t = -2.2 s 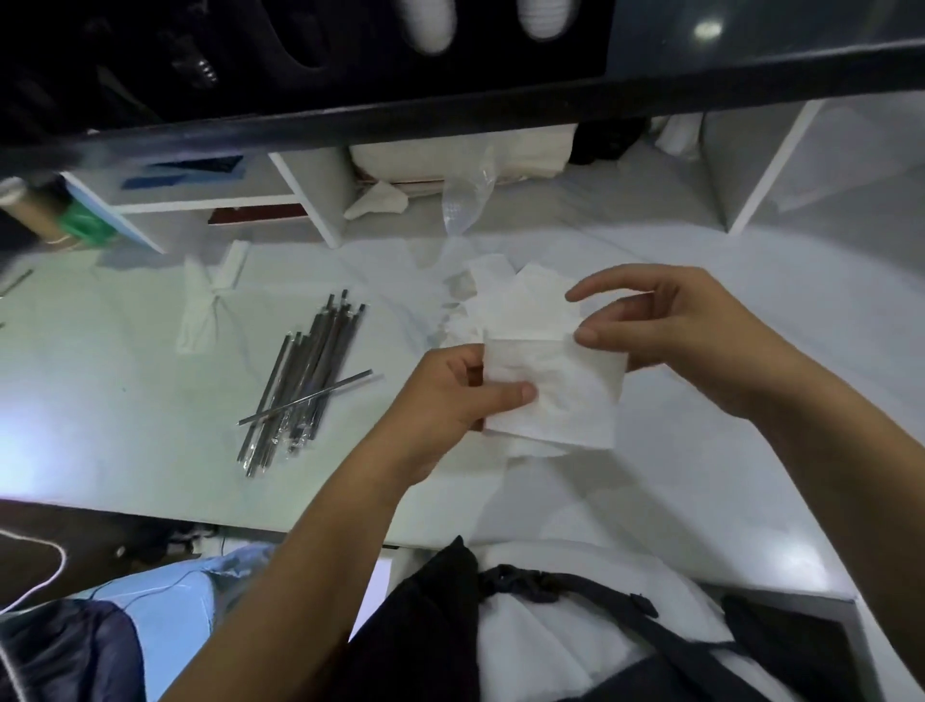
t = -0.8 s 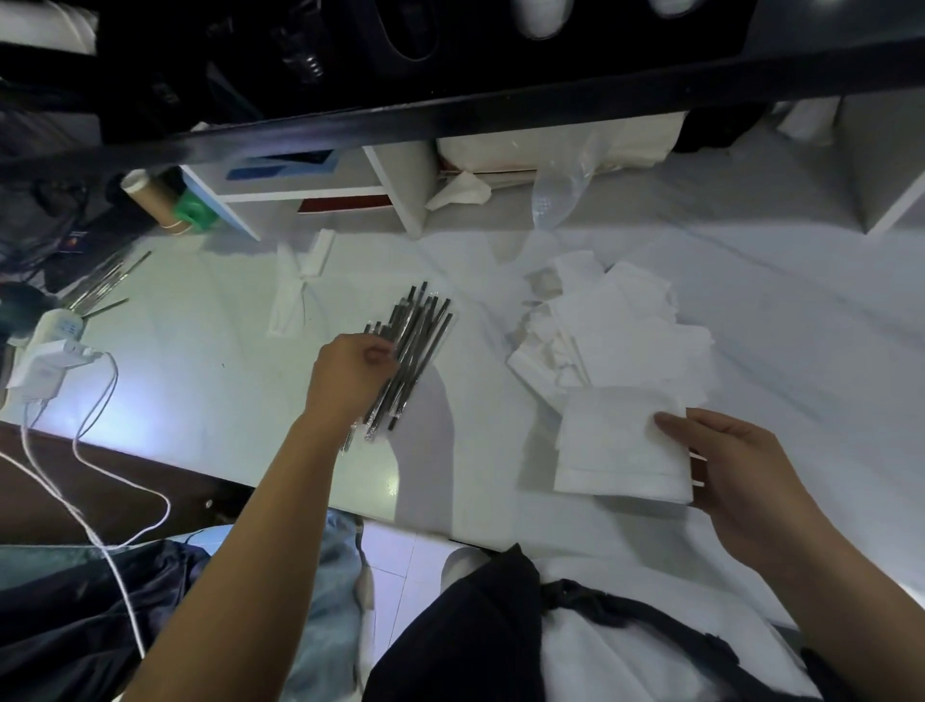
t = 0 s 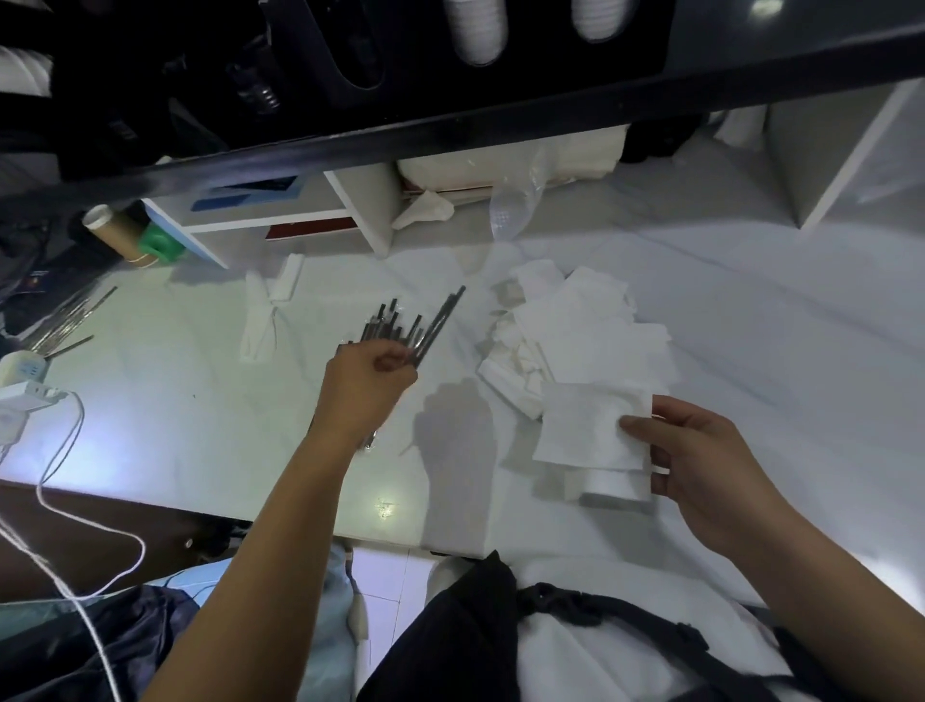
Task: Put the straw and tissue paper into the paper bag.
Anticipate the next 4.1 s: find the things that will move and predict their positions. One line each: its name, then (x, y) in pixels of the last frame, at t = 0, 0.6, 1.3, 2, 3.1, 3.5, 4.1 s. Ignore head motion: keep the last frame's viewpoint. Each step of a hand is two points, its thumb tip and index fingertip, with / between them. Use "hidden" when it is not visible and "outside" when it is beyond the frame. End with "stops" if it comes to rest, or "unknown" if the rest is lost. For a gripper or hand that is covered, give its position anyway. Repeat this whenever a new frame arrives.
white tissue paper: (596, 436) (604, 445) (610, 446) (606, 435) (619, 513) outside hidden
pair of wrapped black straws: (410, 355) (601, 419) (596, 432) (623, 419) (609, 478) outside hidden
left hand: (413, 372)/(419, 358) (571, 439)/(570, 427) (579, 447)/(590, 427) (542, 389)/(577, 398) (588, 509)/(612, 482) outside unknown
right hand: (622, 424)/(608, 405) (607, 430)/(613, 437) (610, 431)/(593, 422) (624, 412)/(618, 401) (629, 490)/(623, 472) outside unknown

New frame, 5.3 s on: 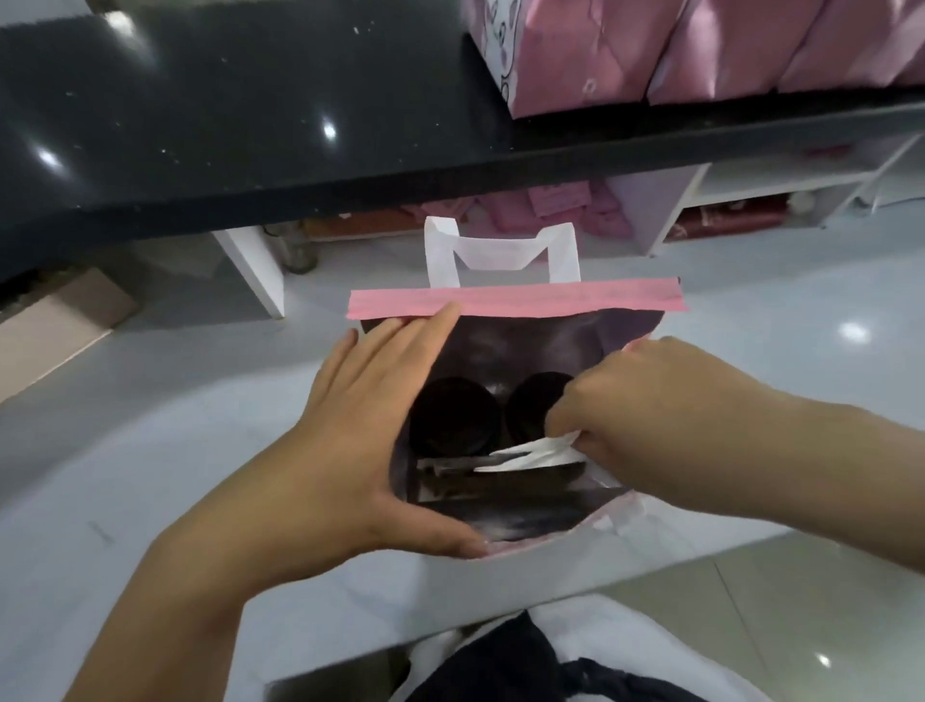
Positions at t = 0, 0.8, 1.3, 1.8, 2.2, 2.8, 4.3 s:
pink patterned bag with white handles: (513, 420) (535, 433) (523, 432) (519, 434) (520, 438) (525, 440) (550, 447)
left hand: (500, 562)/(469, 293) (410, 480)/(412, 345) (432, 451)/(388, 294) (437, 413)/(449, 366) (412, 404)/(436, 353) (408, 400)/(438, 376) (560, 400)/(559, 405)
right hand: (592, 435)/(595, 440) (721, 424)/(723, 293) (683, 487)/(674, 305) (680, 365)/(678, 339) (667, 358)/(673, 345) (683, 362)/(658, 341) (585, 402)/(591, 404)

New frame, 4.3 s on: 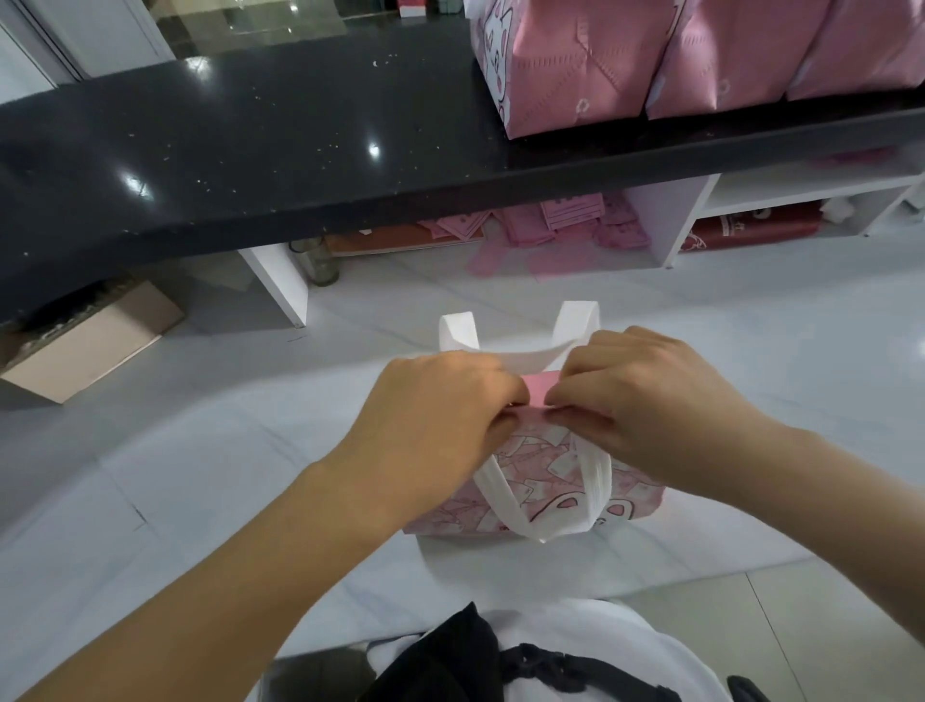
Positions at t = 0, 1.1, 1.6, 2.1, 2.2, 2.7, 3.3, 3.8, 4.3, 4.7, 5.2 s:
pink patterned bag with white handles: (532, 456) (527, 462) (521, 451) (516, 467) (523, 465) (525, 460) (551, 457) (740, 536) outside outside outside
left hand: (522, 408)/(524, 413) (385, 426)/(417, 405) (389, 508)/(378, 475) (392, 501)/(400, 485) (399, 485)/(402, 474) (418, 481)/(409, 436) (511, 546)/(475, 487) (666, 610)/(626, 532) outside outside outside
right hand: (552, 411)/(560, 414) (673, 405)/(650, 397) (649, 524)/(639, 489) (648, 535)/(641, 511) (648, 542)/(642, 519) (641, 647)/(634, 603) (623, 535)/(618, 471) (790, 604)/(803, 546) outside outside outside

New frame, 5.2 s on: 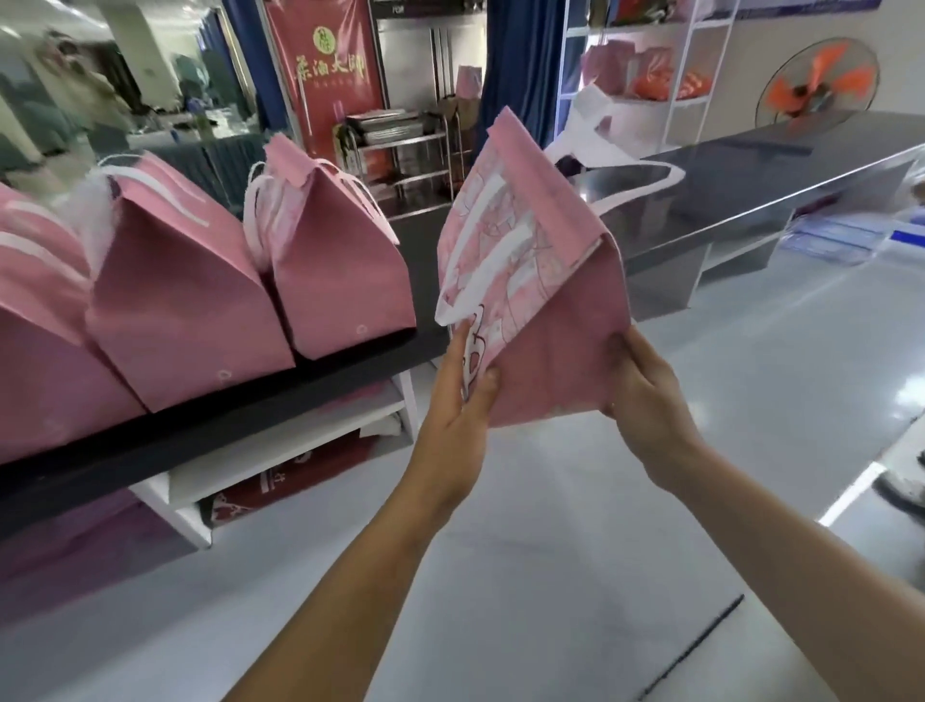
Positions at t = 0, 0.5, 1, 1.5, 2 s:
pink patterned bag with white handles: (535, 290) (502, 229) (475, 219) (456, 216) (459, 216)
left hand: (496, 363)/(471, 311) (473, 298)/(437, 270) (475, 339)/(452, 271) (460, 371)/(429, 316) (465, 389)/(432, 333)
right hand: (614, 340)/(583, 311) (533, 294)/(555, 209) (494, 295)/(487, 247) (476, 289)/(474, 235) (501, 326)/(496, 263)

